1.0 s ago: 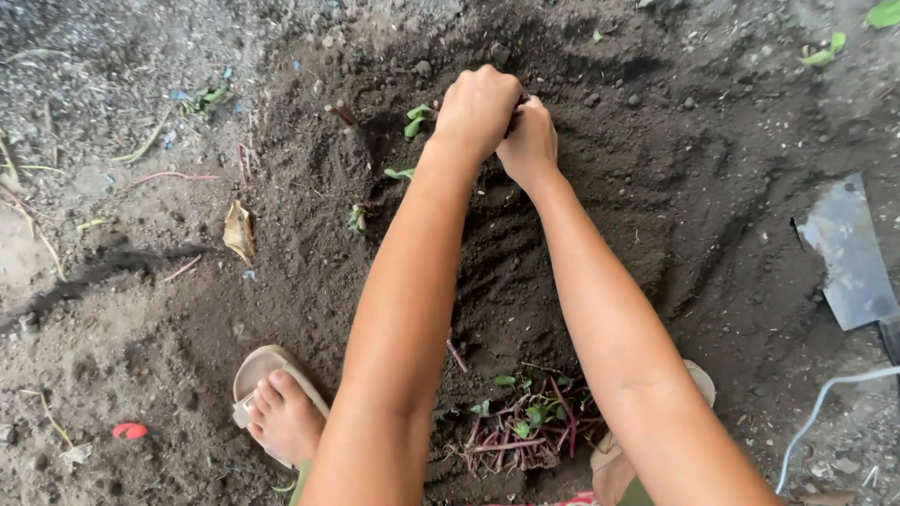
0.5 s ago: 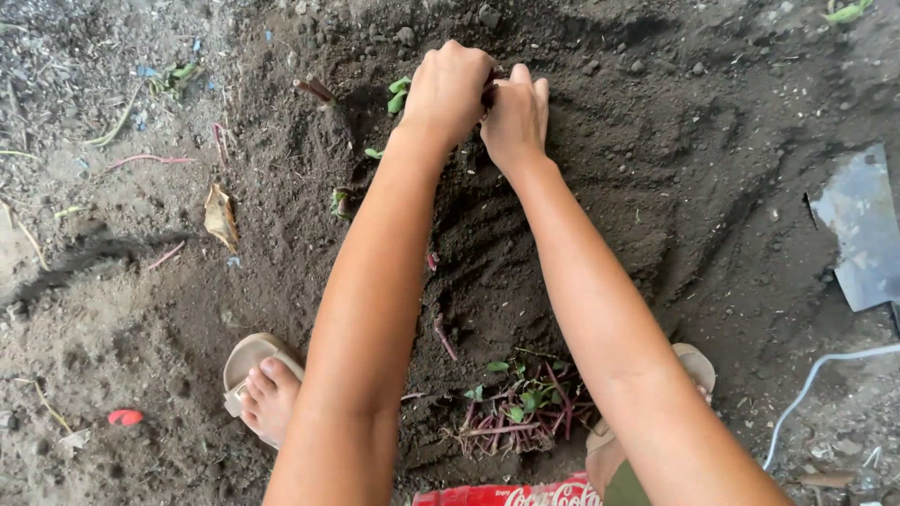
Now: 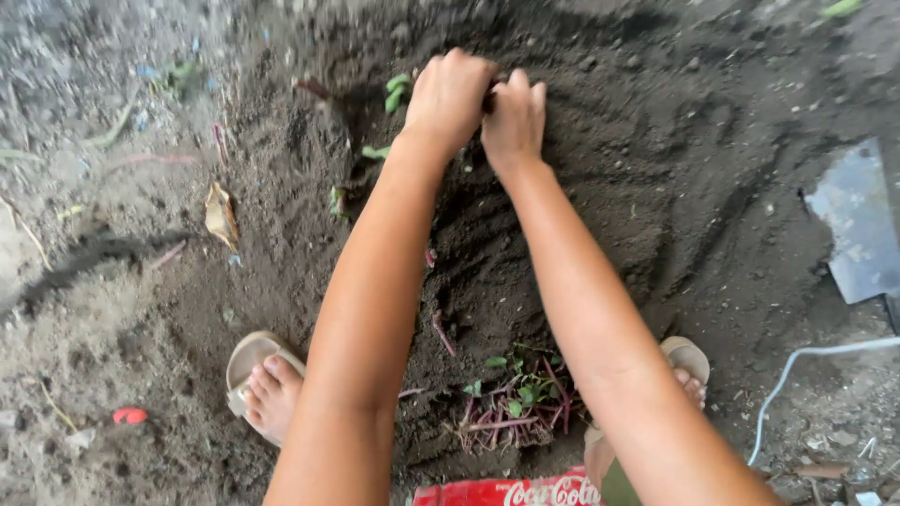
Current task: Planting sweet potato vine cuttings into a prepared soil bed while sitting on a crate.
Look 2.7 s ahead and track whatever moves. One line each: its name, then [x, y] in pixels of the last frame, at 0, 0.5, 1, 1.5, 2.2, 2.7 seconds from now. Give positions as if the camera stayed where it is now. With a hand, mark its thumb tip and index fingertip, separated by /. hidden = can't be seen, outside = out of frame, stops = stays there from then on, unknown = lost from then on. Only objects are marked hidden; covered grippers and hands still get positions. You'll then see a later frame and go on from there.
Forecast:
purple sweet potato vine cutting: [496, 82] [494, 83] [500, 89] [489, 111] [482, 116] [482, 116]
left hand: [461, 90]/[474, 96] [451, 95]/[471, 101] [462, 94]/[479, 99] [452, 129]/[453, 100] [491, 223]/[454, 171] [472, 189]/[453, 139]
right hand: [500, 99]/[488, 116] [534, 119]/[541, 76] [548, 118]/[512, 92] [513, 166]/[525, 92] [667, 204]/[728, 214] [536, 102]/[519, 53]

